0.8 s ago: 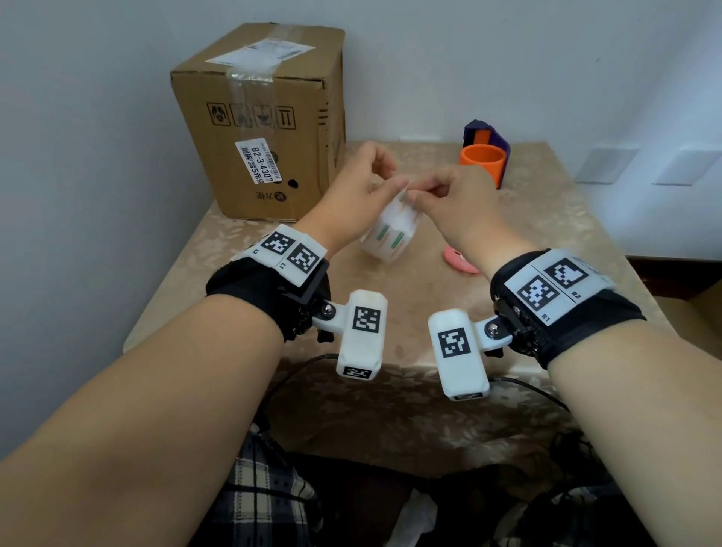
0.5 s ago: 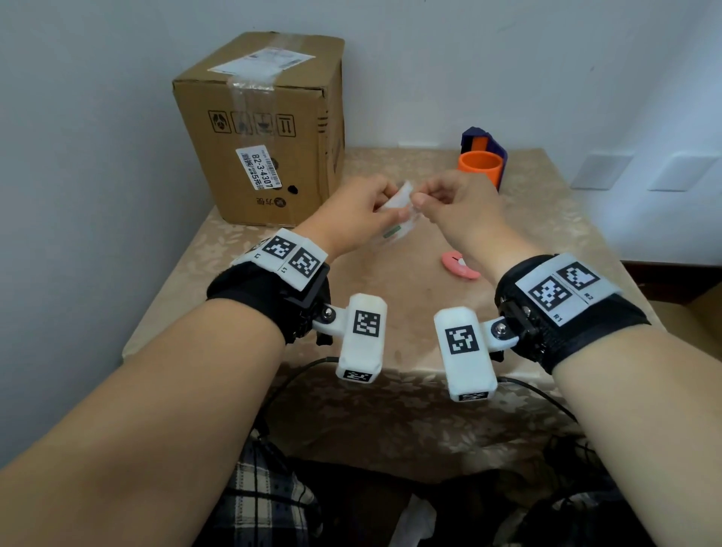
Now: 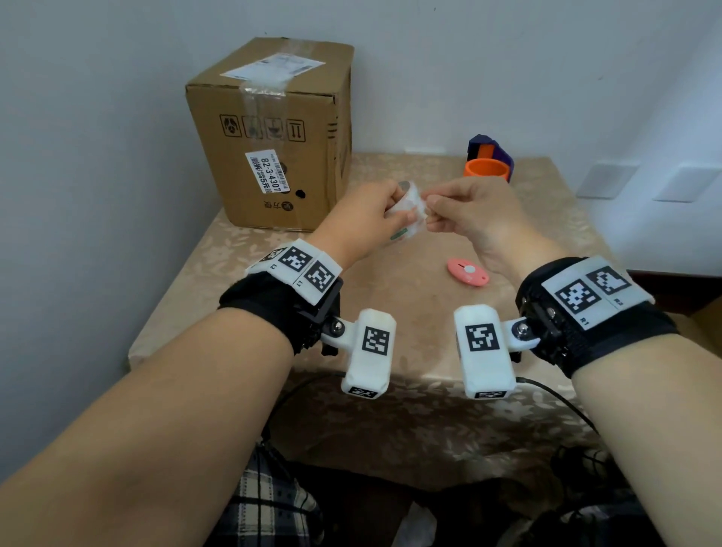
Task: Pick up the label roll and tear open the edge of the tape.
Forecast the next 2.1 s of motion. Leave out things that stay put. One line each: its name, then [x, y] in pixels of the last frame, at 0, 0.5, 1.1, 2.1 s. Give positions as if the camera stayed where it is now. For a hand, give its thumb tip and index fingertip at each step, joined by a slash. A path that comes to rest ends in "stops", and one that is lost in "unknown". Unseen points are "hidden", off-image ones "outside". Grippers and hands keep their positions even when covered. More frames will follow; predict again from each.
clear tape roll: [407, 211] [430, 200] [394, 155] [387, 175]
left hand: [420, 212]/[406, 209] [431, 194]/[435, 193] [400, 174]/[399, 176] [403, 220]/[398, 213]
right hand: [429, 201]/[422, 194] [449, 180]/[443, 192] [464, 183]/[448, 182] [451, 275]/[465, 273]

